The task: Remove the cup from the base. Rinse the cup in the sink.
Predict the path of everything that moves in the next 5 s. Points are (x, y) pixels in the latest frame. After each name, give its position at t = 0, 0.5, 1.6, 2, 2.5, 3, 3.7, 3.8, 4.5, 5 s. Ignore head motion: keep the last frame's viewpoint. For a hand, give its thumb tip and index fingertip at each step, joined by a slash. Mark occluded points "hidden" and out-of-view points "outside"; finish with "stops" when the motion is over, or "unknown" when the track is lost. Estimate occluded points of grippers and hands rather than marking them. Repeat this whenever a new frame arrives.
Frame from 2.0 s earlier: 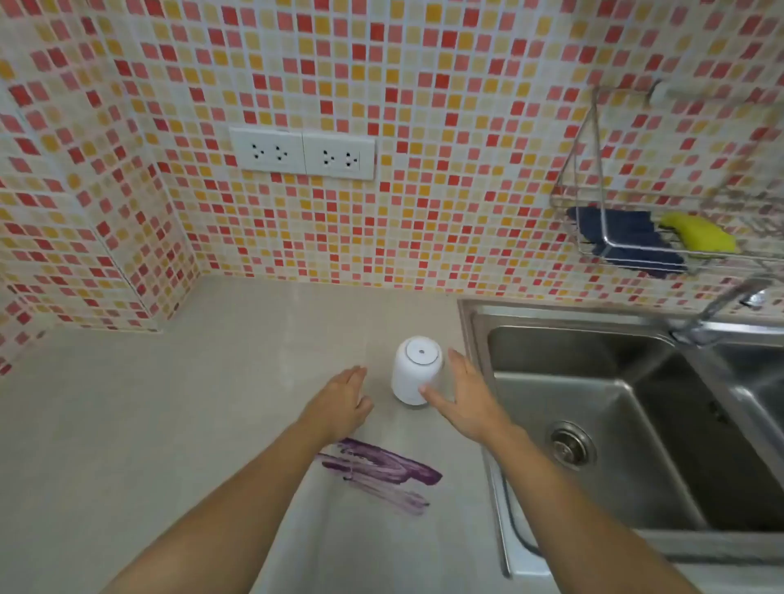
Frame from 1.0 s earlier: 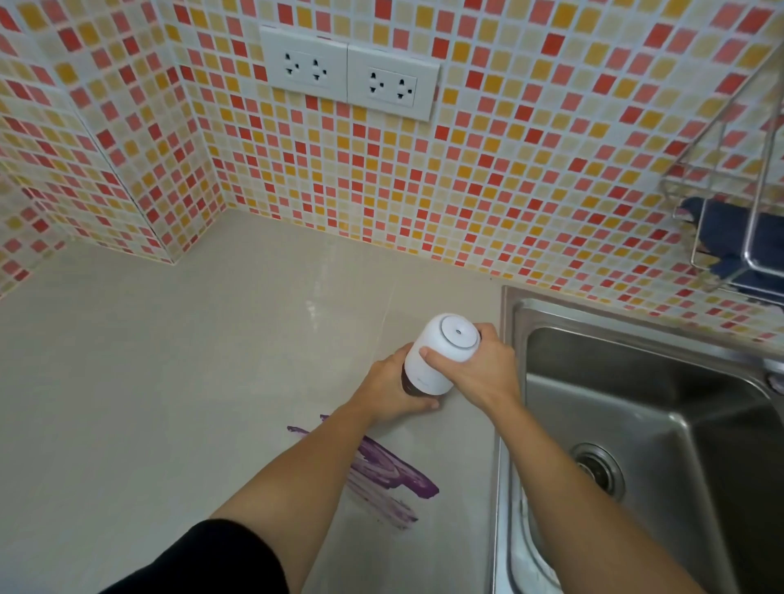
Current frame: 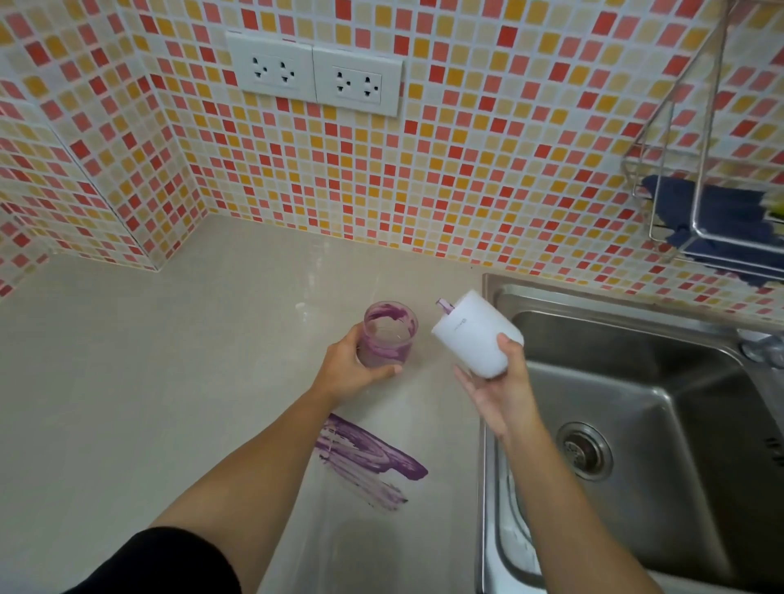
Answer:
white cylindrical base: (478, 333) (431, 351) (417, 365) stops
clear plastic cup: (387, 336) (369, 314) (654, 355) (727, 426) (660, 422) (680, 396) (721, 387) (725, 387) (752, 401) (742, 402)
small stirring rod: (445, 305) (432, 332) (427, 354) stops
chrome faucet lever: (781, 360) (781, 360) (781, 360) (781, 360) (781, 360) (781, 360) (773, 362) (765, 363) (765, 370) (765, 370)
left hand: (402, 368)/(381, 326) (387, 348)/(363, 307) (670, 418)/(648, 340) (745, 482)/(714, 409) (642, 433)/(657, 388) (656, 410)/(681, 372) (739, 431)/(711, 372) (746, 432)/(715, 373) (770, 433)/(742, 381) (762, 437)/(738, 384)
right hand: (488, 336)/(484, 331) (408, 389)/(439, 343) (615, 460)/(649, 411) (779, 468)/(782, 441) outside (783, 488)/outside (761, 408)/(759, 362) (750, 408)/(746, 363) (771, 429)/outside (776, 428)/(783, 404)

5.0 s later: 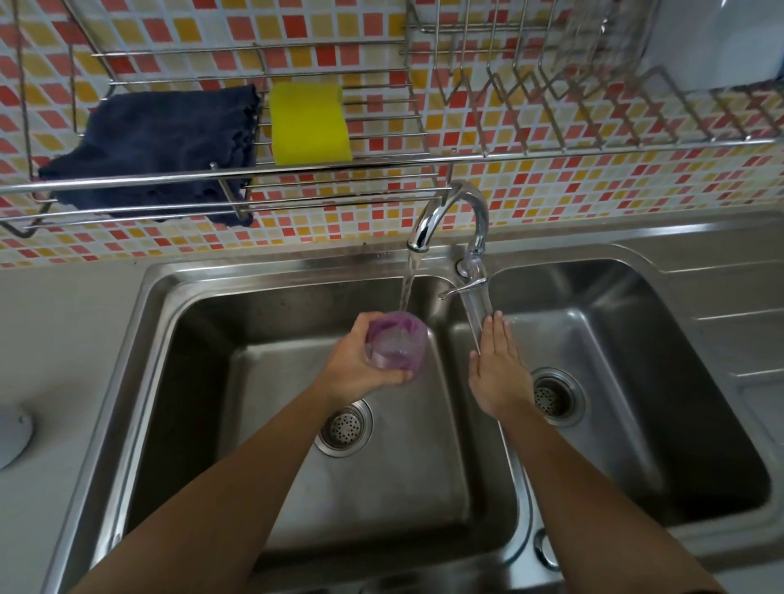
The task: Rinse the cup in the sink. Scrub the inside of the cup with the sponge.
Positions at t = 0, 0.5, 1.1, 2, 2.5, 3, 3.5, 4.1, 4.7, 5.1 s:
clear plastic cup: (396, 344) (395, 346) (390, 346) (389, 348) (387, 359) (362, 369) (335, 369) (322, 342) (224, 346) (205, 350)
yellow sponge with green scouring side: (310, 124) (310, 124) (310, 124) (310, 124) (310, 124) (310, 124) (310, 124) (310, 124) (303, 121) (260, 2)
chrome faucet lever: (464, 287) (464, 287) (464, 287) (463, 270) (480, 274) stops
left hand: (414, 380)/(395, 322) (407, 383)/(395, 322) (398, 383)/(389, 321) (398, 386)/(389, 321) (394, 399)/(385, 335) (371, 408)/(360, 344) (328, 386)/(342, 334) (333, 375)/(315, 315) (245, 406)/(224, 306) (231, 411)/(197, 297)
right hand: (477, 349)/(492, 317) (475, 349)/(492, 317) (476, 347)/(492, 317) (458, 291)/(453, 273) (482, 305)/(502, 284) (455, 372)/(459, 334) (457, 375)/(462, 335) (449, 358)/(461, 322) (239, 102)/(297, 35) (233, 50)/outside

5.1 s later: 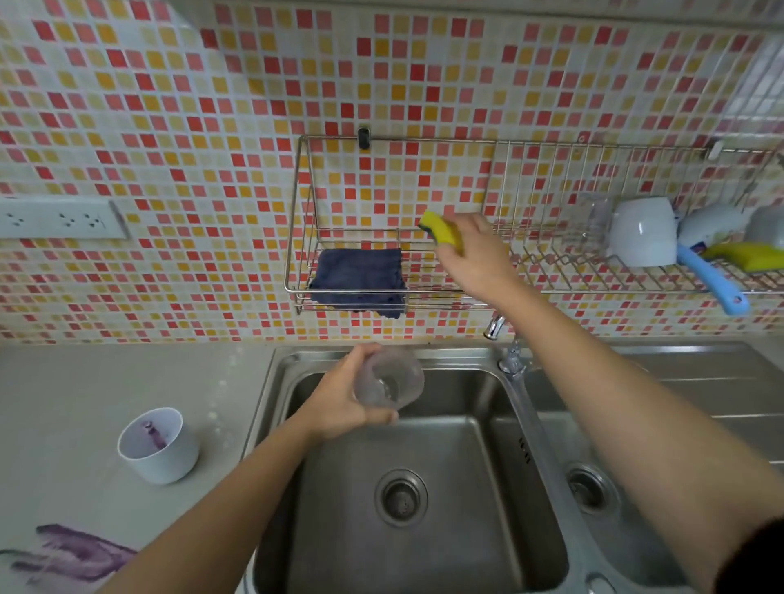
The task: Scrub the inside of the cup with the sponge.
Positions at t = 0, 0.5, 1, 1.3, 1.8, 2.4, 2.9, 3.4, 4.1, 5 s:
clear plastic cup: (388, 380) (410, 390) (425, 406) (435, 402) (447, 397) (455, 407) (465, 411) (469, 410) (475, 426) (478, 416)
yellow sponge with green scouring side: (441, 230) (438, 405) (444, 410) (449, 428) (457, 404) (469, 415) (480, 437) (480, 424) (488, 428) (490, 425)
left hand: (400, 415)/(386, 351) (426, 427)/(415, 357) (432, 445)/(431, 356) (433, 436)/(417, 366) (450, 438)/(445, 356) (459, 451)/(452, 371) (461, 448)/(445, 376) (481, 451)/(460, 375) (486, 471)/(476, 378) (484, 458)/(474, 381)
right hand: (443, 251)/(442, 222) (464, 439)/(432, 398) (467, 412)/(465, 423) (468, 454)/(448, 445) (490, 432)/(488, 442) (503, 448)/(491, 450) (482, 473)/(469, 447) (495, 462)/(486, 446) (518, 458)/(510, 464) (524, 446)/(503, 452)

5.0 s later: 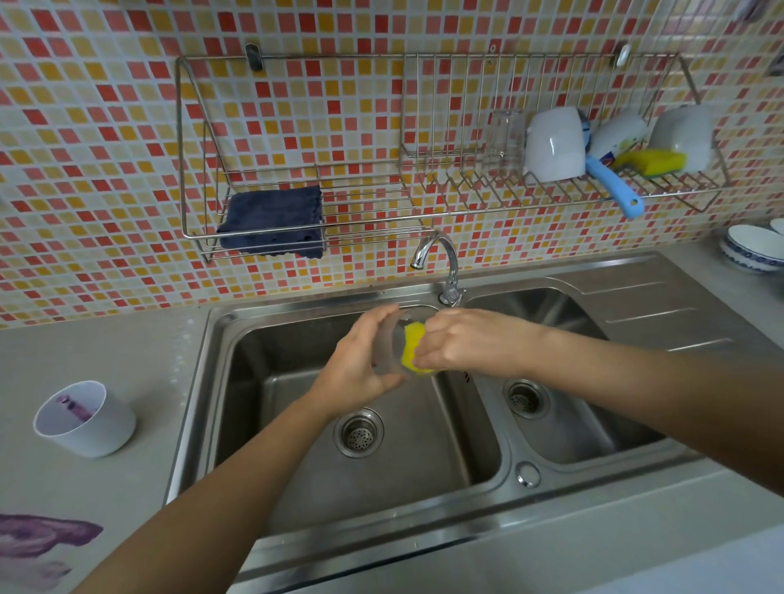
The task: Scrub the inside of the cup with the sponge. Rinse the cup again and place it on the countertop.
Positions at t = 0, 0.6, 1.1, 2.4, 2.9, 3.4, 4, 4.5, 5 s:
clear plastic cup: (403, 339) (402, 340) (370, 318) (404, 322) (408, 313) (423, 314) (424, 323) (412, 333) (409, 330)
yellow sponge with green scouring side: (415, 347) (419, 343) (407, 206) (354, 204) stops
left hand: (411, 376)/(397, 307) (413, 377)/(400, 301) (386, 359)/(355, 301) (427, 358)/(396, 314) (425, 338)/(396, 312) (437, 341)/(416, 303) (435, 342)/(415, 319) (425, 356)/(402, 325) (423, 355)/(397, 320)
right hand: (445, 359)/(425, 367) (441, 352)/(425, 364) (401, 212)/(392, 186) (486, 289)/(489, 286) (434, 332)/(434, 302) (457, 364)/(467, 334) (460, 362)/(469, 337) (462, 360)/(469, 336) (470, 330)/(469, 315)

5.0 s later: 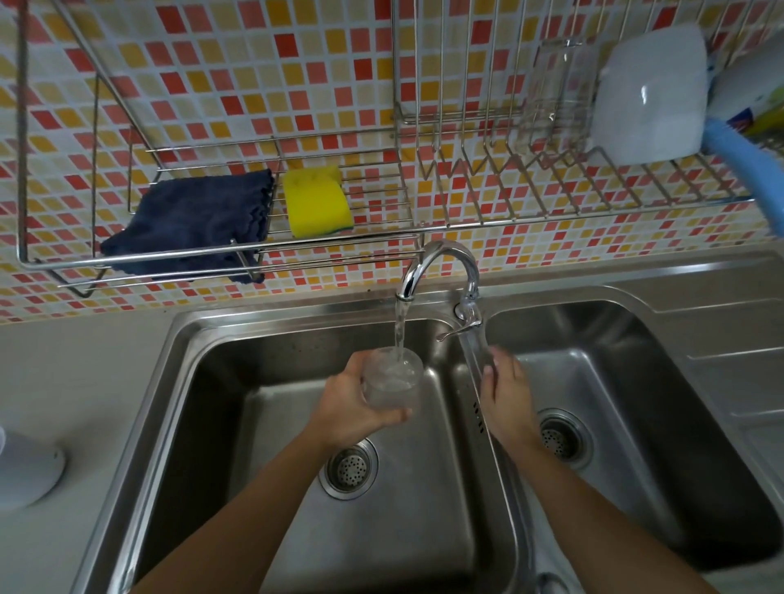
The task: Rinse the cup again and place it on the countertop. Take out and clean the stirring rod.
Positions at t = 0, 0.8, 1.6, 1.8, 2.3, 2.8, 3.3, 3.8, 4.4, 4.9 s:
white cylindrical base: (27, 468) (27, 468) (27, 468) (27, 468) (27, 468) (27, 468) (27, 468) (27, 468) outside outside
clear plastic cup: (392, 380) (386, 382) (323, 402) (328, 384) (238, 431) outside outside outside stops
chrome faucet lever: (459, 328) (468, 314) stops
left hand: (412, 413)/(383, 355) (405, 419)/(381, 362) (325, 455)/(355, 392) (326, 442)/(361, 393) (270, 459)/(229, 400) outside outside outside outside outside
right hand: (486, 365)/(487, 342) (475, 318)/(483, 293) (470, 430)/(476, 387) (465, 410)/(475, 374) (341, 442)/(356, 400) (30, 516)/(92, 450) (37, 524)/(106, 459) (22, 497)/(71, 434) outside outside

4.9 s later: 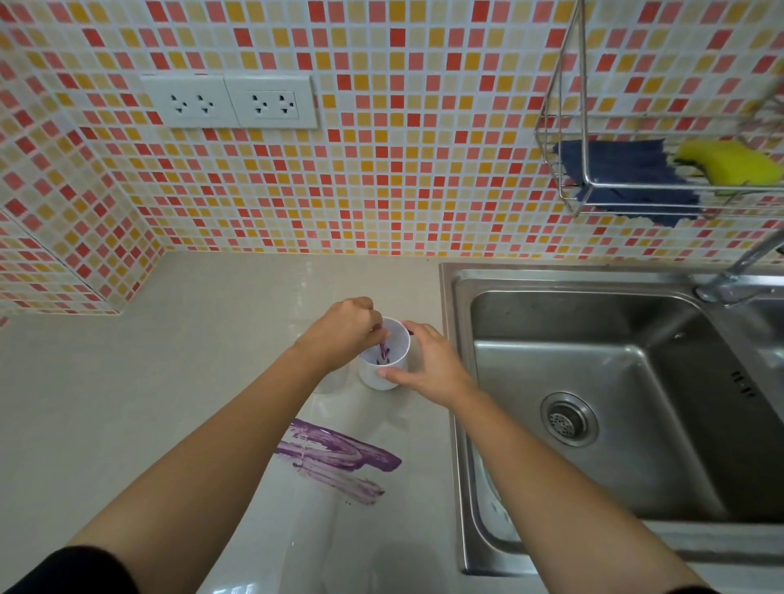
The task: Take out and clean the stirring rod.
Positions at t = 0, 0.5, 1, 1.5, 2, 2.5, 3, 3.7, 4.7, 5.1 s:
small stirring rod: (383, 347) (398, 297) (630, 343) (712, 359) (705, 343) (681, 320) (679, 343) (687, 347) (707, 339) (716, 335)
yellow sponge with green scouring side: (730, 163) (730, 163) (730, 163) (730, 163) (717, 162) outside (696, 330) (699, 331) (713, 337) (752, 327)
left hand: (385, 323)/(380, 324) (405, 274)/(391, 273) (639, 324)/(627, 323) (715, 347)/(708, 344) (708, 329)/(711, 334) (668, 315)/(663, 309) (679, 342)/(701, 346) (694, 345)/(704, 358) (702, 338)/(718, 345) (711, 339)/(734, 345)
right hand: (379, 370)/(397, 320) (401, 376)/(435, 308) (640, 386)/(661, 340) outside (728, 150)/(756, 113) outside (733, 362)/(725, 317) (739, 355)/(730, 311) (744, 361)/(747, 316) (754, 356)/(774, 305)

